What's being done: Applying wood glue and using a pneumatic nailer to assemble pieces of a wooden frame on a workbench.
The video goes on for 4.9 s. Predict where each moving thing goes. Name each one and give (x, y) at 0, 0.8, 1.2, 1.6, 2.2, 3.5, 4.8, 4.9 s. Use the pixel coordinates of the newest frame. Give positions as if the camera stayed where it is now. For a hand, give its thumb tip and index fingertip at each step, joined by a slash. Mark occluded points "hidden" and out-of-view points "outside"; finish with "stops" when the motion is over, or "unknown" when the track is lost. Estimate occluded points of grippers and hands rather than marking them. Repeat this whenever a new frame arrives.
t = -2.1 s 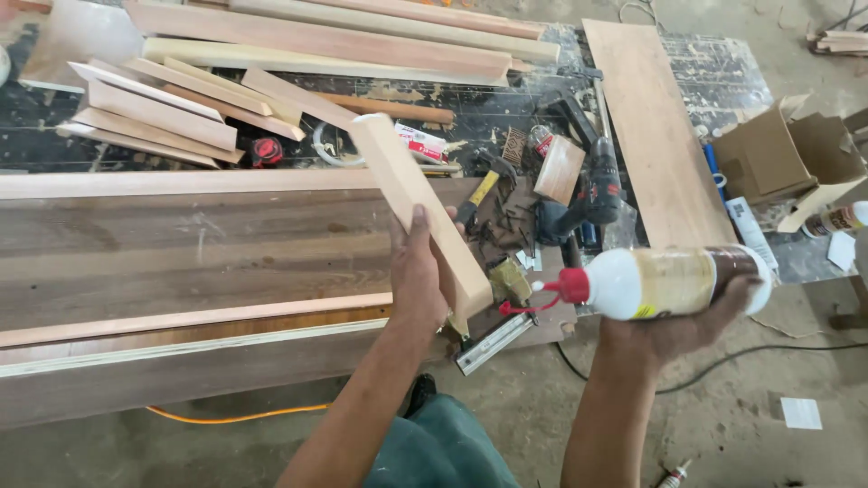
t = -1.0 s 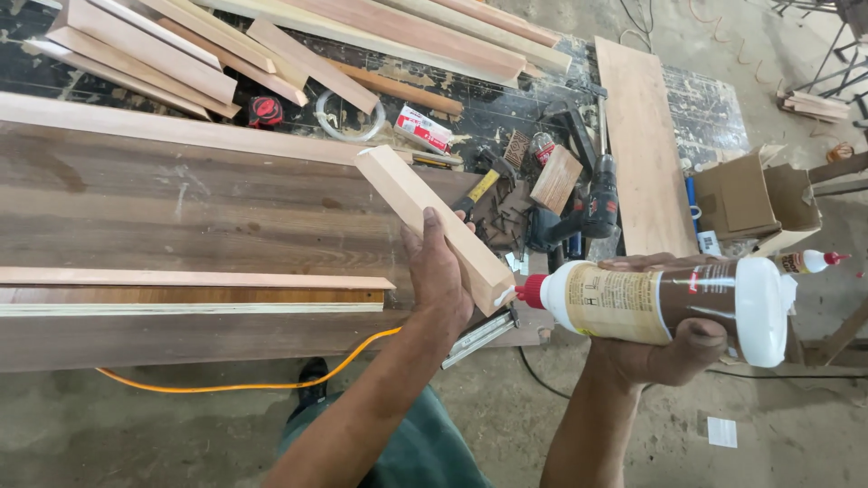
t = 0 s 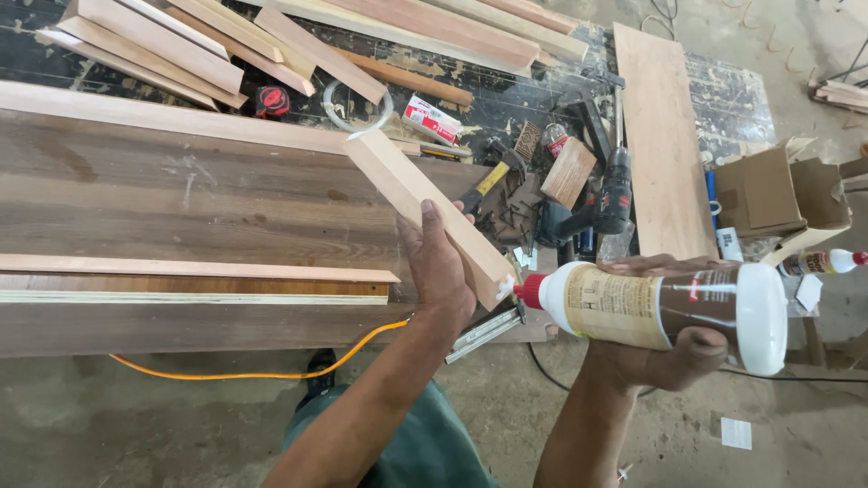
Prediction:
white wood glue bottle with red cap: (655, 309) (582, 229) (514, 147) (510, 99) (502, 101) stops
short mitered wood piece: (430, 217) (400, 215) (327, 226) (306, 196) (373, 203) (412, 218) (396, 223) (395, 225)
left hand: (427, 205)/(421, 196) (392, 215)/(393, 200) (329, 219)/(334, 210) (330, 194)/(329, 191) (388, 187)/(384, 191) (359, 334)/(363, 322) (360, 315)/(366, 305) (359, 313)/(366, 303)
right hand: (709, 326)/(685, 266) (621, 204)/(608, 200) (532, 134)/(514, 131) (512, 100)/(499, 99) (507, 183)/(482, 182) (406, 188)/(413, 206) (387, 203)/(402, 205) (388, 203)/(402, 206)

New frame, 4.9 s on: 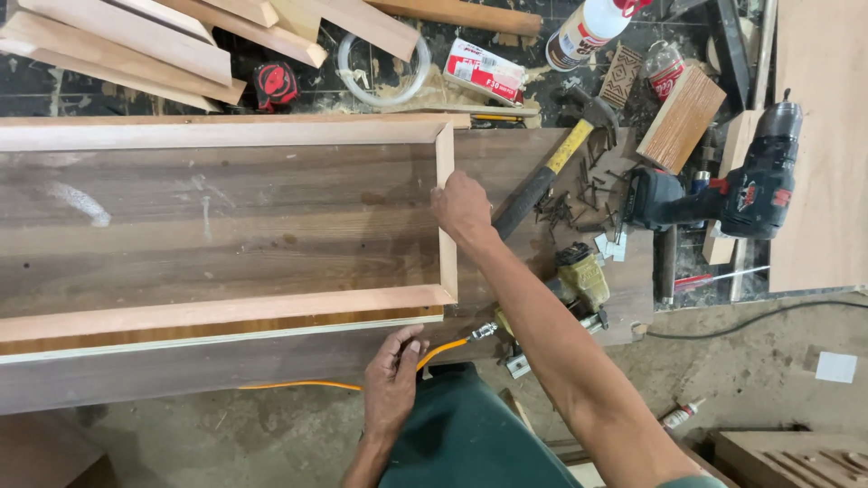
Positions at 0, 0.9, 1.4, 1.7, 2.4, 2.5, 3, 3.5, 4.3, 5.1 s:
yellow-green pneumatic nailer: (559, 304) (559, 304) (559, 304) (559, 304) (644, 313) (658, 274) (565, 187) (515, 176) (503, 178) (554, 200)
left hand: (414, 344)/(420, 328) (426, 245)/(420, 219) (455, 162)/(409, 111) (439, 163)/(407, 113) (433, 157)/(391, 112) (412, 158)/(376, 106) (405, 149)/(408, 102) (407, 158)/(412, 112) (406, 161)/(411, 114) (454, 212)/(430, 187)
right hand: (437, 189)/(454, 188) (454, 207)/(470, 198) (588, 357)/(584, 357) (549, 310)/(536, 314) (620, 344)/(609, 313) (659, 299)/(631, 265) (594, 158)/(556, 172) (530, 153)/(496, 168) (516, 159)/(484, 174) (572, 175)/(538, 191)

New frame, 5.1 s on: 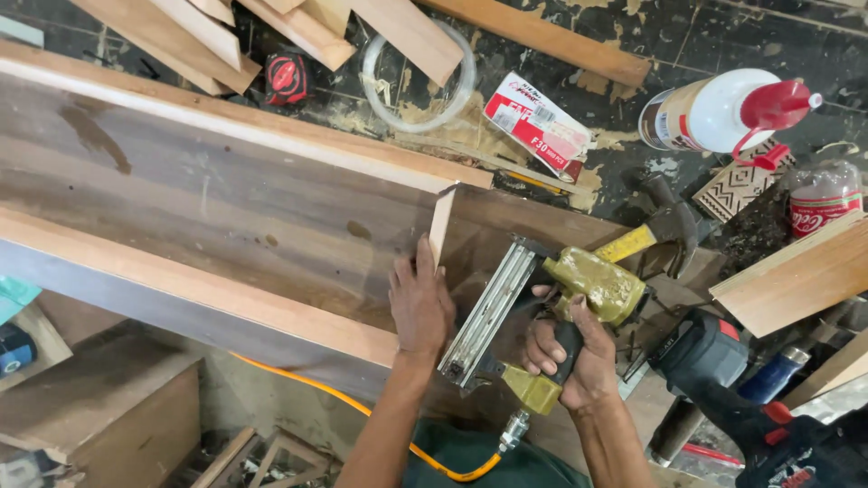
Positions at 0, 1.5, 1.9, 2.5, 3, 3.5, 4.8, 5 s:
short mitered wood piece: (430, 264) (429, 244) (432, 240) (433, 229) stops
yellow-green pneumatic nailer: (545, 319) (505, 264) (505, 266) (510, 263) (513, 261) (516, 261) (511, 258) (508, 257)
left hand: (444, 270)/(423, 236) (450, 282)/(447, 234) (456, 282)/(453, 234) (460, 253)/(458, 208) (461, 250)/(459, 213) (457, 246)/(442, 200) (460, 246)/(451, 210) (456, 244)/(439, 207)
right hand: (582, 299)/(537, 296) (535, 238)/(494, 245) (538, 240)/(495, 246) (532, 238)/(494, 244) (532, 234)/(492, 243) (537, 235)/(495, 243) (530, 225)/(489, 239) (524, 225)/(495, 242)

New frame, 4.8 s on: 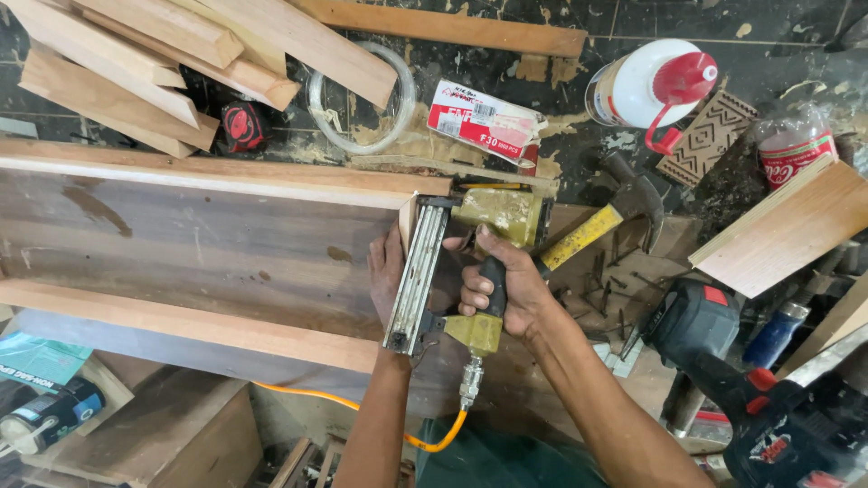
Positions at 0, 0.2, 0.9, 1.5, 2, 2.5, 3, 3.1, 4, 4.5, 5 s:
short mitered wood piece: (406, 241) (404, 240) (408, 294) (403, 282) (404, 277) (403, 273) (402, 268) (402, 267) (402, 273) (398, 273) (403, 280)
yellow-green pneumatic nailer: (472, 263) (471, 261) (510, 436) (464, 422) (460, 416) (458, 415) (460, 413) (460, 413) (466, 417) (458, 412) (461, 411)
left hand: (430, 255)/(414, 223) (426, 254)/(404, 222) (397, 333)/(381, 292) (393, 374)/(409, 348) (394, 373)/(404, 356) stops
right hand: (486, 227)/(451, 246) (482, 228)/(459, 248) (532, 417)/(495, 411) (474, 403)/(447, 408) (474, 397)/(443, 405) (471, 395)/(441, 405) (470, 393)/(444, 406) (470, 393)/(443, 406) (473, 398)/(447, 409) (465, 394)/(439, 403) (461, 393)/(445, 406)

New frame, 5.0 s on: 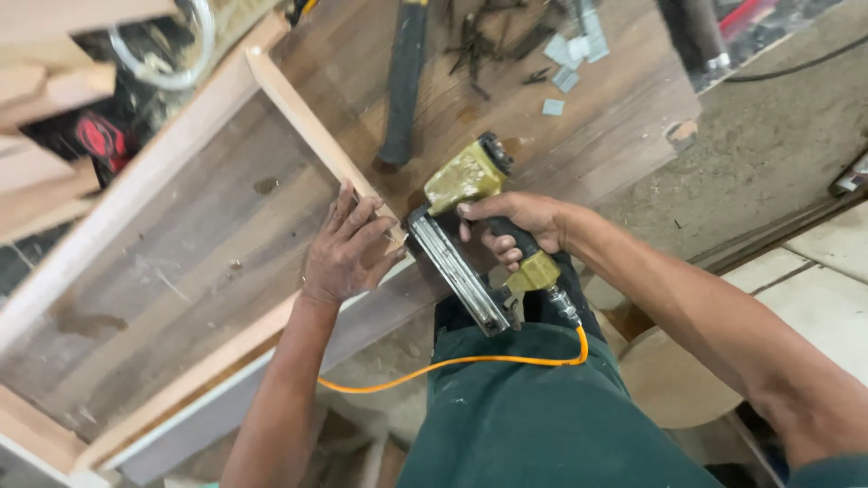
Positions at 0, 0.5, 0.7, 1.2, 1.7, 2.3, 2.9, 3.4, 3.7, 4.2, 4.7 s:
short mitered wood piece: (325, 146) (330, 161) (336, 157) (335, 159) (332, 156) (331, 157) (326, 156) (328, 161) (325, 165) (312, 169) (318, 166)
yellow-green pneumatic nailer: (483, 228) (483, 324) (430, 326) (413, 308) (405, 308) (406, 313) (394, 321) (394, 324) (396, 323) (518, 338) (578, 182)
left hand: (402, 253)/(391, 224) (381, 259)/(387, 210) (381, 261)/(389, 206) (381, 259)/(383, 204) (382, 258)/(382, 203) (381, 255)/(384, 203) (380, 254)/(385, 206) (382, 255)/(386, 208) (380, 260)/(382, 209) (377, 267)/(378, 210) (393, 249)/(384, 198)
right hand: (466, 209)/(467, 239) (510, 307)/(478, 298) (460, 317)/(431, 308) (441, 295)/(412, 290) (441, 295)/(412, 291) (438, 299)/(409, 294) (431, 310)/(401, 301) (431, 314)/(402, 302) (431, 309)/(408, 306) (538, 320)/(523, 317) (548, 167)/(580, 149)

